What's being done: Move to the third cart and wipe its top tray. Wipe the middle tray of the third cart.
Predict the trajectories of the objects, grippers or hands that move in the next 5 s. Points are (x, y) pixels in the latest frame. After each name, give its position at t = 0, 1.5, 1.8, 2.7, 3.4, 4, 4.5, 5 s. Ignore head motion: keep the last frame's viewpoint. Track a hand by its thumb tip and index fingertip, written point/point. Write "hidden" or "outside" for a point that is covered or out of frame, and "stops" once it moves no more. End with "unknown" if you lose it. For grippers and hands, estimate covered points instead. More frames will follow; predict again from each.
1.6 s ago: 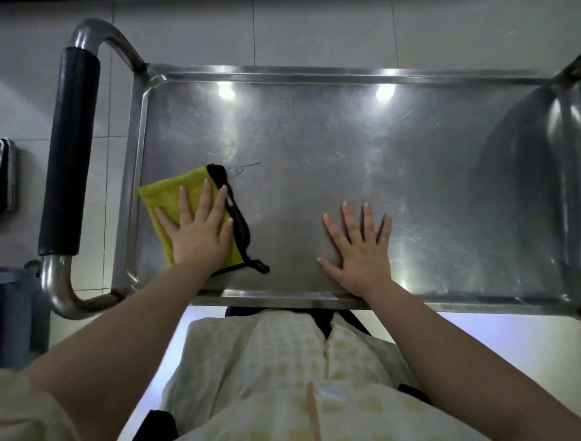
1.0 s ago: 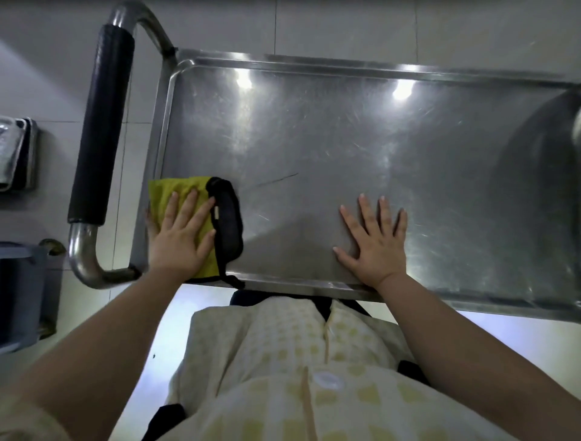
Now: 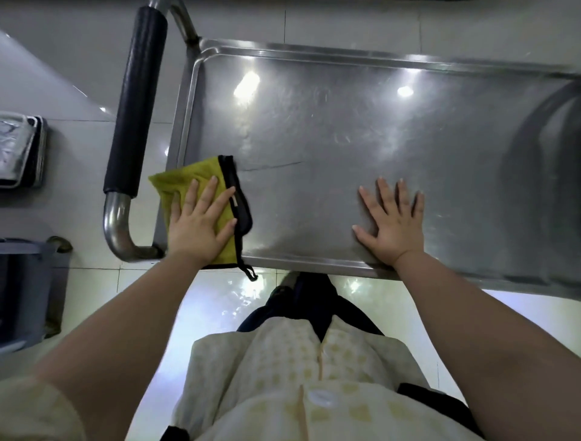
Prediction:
yellow cloth with black trim: (203, 213) (463, 232) (461, 228) (502, 258) outside (437, 270) (362, 366) (373, 329)
left hand: (233, 219)/(229, 187) (471, 241)/(479, 213) (417, 231)/(419, 205) (503, 237)/(497, 207) outside (426, 283)/(427, 258) (356, 357)/(366, 332) (371, 324)/(371, 318)
right hand: (355, 227)/(364, 189) (499, 240)/(509, 213) (433, 243)/(440, 217) (529, 215)/(501, 209) outside (472, 241)/(482, 241) (397, 357)/(392, 349) (396, 330)/(387, 314)

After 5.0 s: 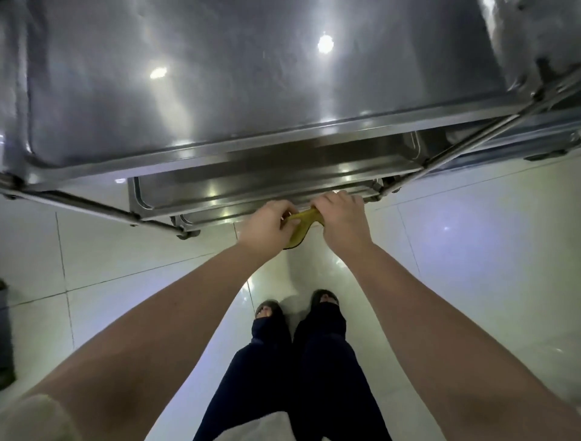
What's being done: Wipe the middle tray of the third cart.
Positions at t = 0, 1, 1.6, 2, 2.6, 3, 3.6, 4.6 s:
yellow cloth with black trim: (303, 224) (329, 146) (329, 134) (387, 129) (374, 122) (318, 128) (379, 114) (375, 99)
left hand: (297, 216)/(297, 212) (296, 130)/(292, 110) (292, 127)/(290, 109) (293, 127)/(291, 110) (288, 125)/(285, 107) (289, 126)/(283, 107) (281, 109)/(281, 91) (277, 108)/(273, 90)
right hand: (329, 218)/(316, 205) (313, 149)/(314, 131) (309, 131)/(311, 112) (370, 122)/(380, 106) (357, 117)/(366, 99) (296, 128)/(298, 110) (362, 106)/(373, 89) (354, 90)/(365, 78)

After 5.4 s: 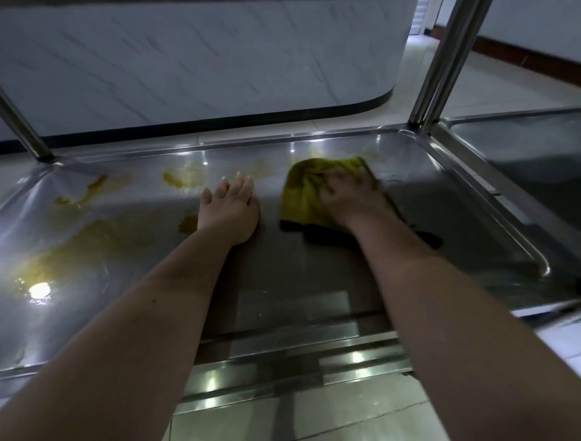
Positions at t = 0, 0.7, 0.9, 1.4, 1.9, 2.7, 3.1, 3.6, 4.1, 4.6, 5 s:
yellow cloth with black trim: (331, 195) (288, 206) (294, 205) (292, 205) (285, 201) (184, 196) (189, 196) (161, 206) (201, 211) (137, 216) (161, 207)
left hand: (253, 196)/(249, 174) (229, 176)/(229, 168) (270, 183)/(250, 184) (259, 178)/(243, 183) (220, 146)/(211, 140) (222, 190)/(220, 168) (231, 191)/(216, 166) (199, 204)/(188, 178) (237, 214)/(229, 185) (177, 215)/(167, 184) (198, 208)/(190, 180)
right hand: (320, 184)/(325, 169) (318, 196)/(319, 179) (323, 194)/(328, 175) (321, 186)/(315, 171) (322, 182)/(317, 173) (298, 199)/(302, 178) (260, 206)/(265, 183) (260, 207)/(268, 181) (250, 217)/(262, 187) (189, 221)/(205, 190) (202, 214)/(212, 189)

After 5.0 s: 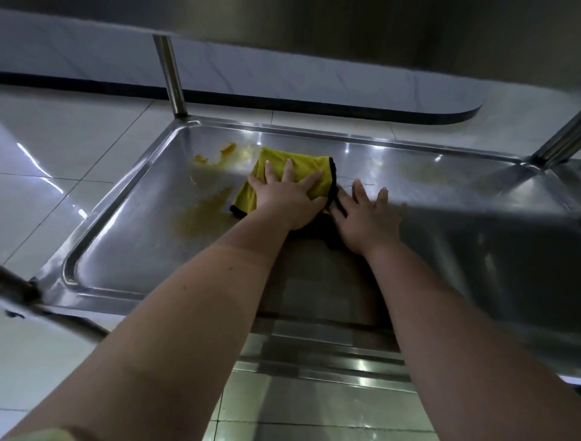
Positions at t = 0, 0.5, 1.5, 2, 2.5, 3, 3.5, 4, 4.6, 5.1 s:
yellow cloth with black trim: (289, 186) (216, 178) (270, 201) (296, 212) (209, 229) (258, 240) (146, 252) (297, 273) (188, 263) (420, 279)
left hand: (326, 196)/(318, 168) (256, 181)/(248, 154) (307, 209)/(303, 178) (340, 222)/(335, 191) (249, 237)/(242, 202) (305, 250)/(297, 211) (198, 259)/(189, 219) (347, 297)/(338, 246) (250, 271)/(234, 227) (490, 312)/(460, 257)
right hand: (329, 203)/(337, 181) (322, 208)/(334, 182) (322, 208)/(334, 184) (366, 241)/(372, 215) (367, 244)/(373, 217) (341, 254)/(347, 226) (345, 255)/(349, 226) (350, 259)/(352, 235) (399, 280)/(404, 244) (486, 281)/(478, 259)

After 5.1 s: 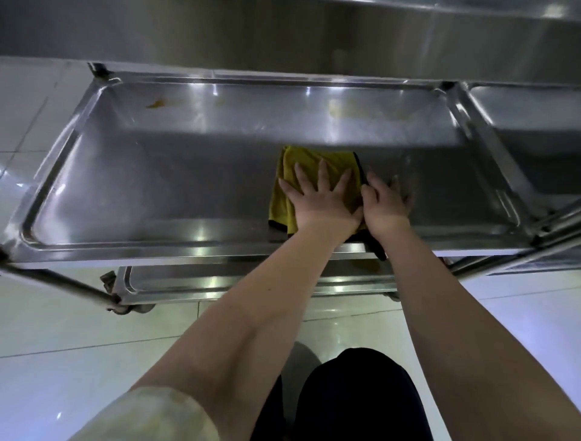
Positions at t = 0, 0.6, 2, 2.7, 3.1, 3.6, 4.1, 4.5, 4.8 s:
yellow cloth with black trim: (318, 191) (326, 192) (470, 209) (444, 160) (441, 158) (426, 171) (428, 176) (439, 205) (373, 160)
left hand: (364, 206)/(347, 170) (274, 172)/(272, 148) (381, 184)/(371, 158) (396, 159)/(394, 134) (390, 148)/(392, 128) (379, 145)/(375, 119) (379, 144)/(378, 121) (334, 130)/(335, 112) (326, 130)/(329, 109)
right hand: (365, 185)/(365, 171) (289, 183)/(296, 158) (436, 192)/(451, 172) (415, 144)/(423, 126) (408, 147)/(413, 127) (399, 159)/(394, 137) (399, 165)/(397, 142) (410, 195)/(397, 168) (344, 145)/(341, 126)

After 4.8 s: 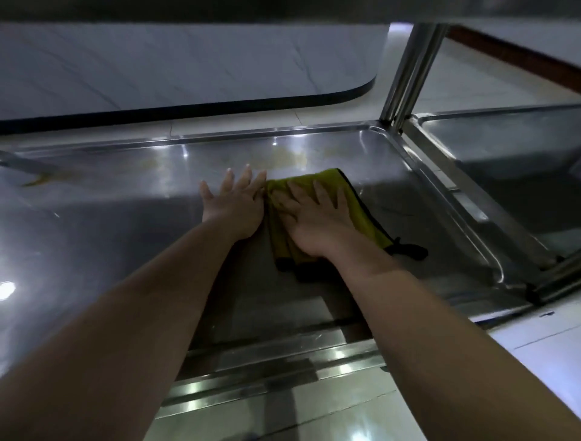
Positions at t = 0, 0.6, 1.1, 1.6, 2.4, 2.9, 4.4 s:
yellow cloth with black trim: (320, 220) (331, 263) (305, 288) (262, 174) (237, 190) (239, 178) (125, 285)
left hand: (260, 191)/(262, 166) (259, 188)/(256, 166) (189, 189)/(193, 172) (189, 186)/(191, 165) (180, 192)/(184, 167) (87, 200)/(94, 178) outside/(1, 206)
right hand: (281, 208)/(275, 185) (287, 257)/(280, 222) (256, 284)/(251, 240) (219, 169)/(228, 149) (196, 178)/(204, 162) (198, 166)/(208, 149) (71, 291)/(68, 254)

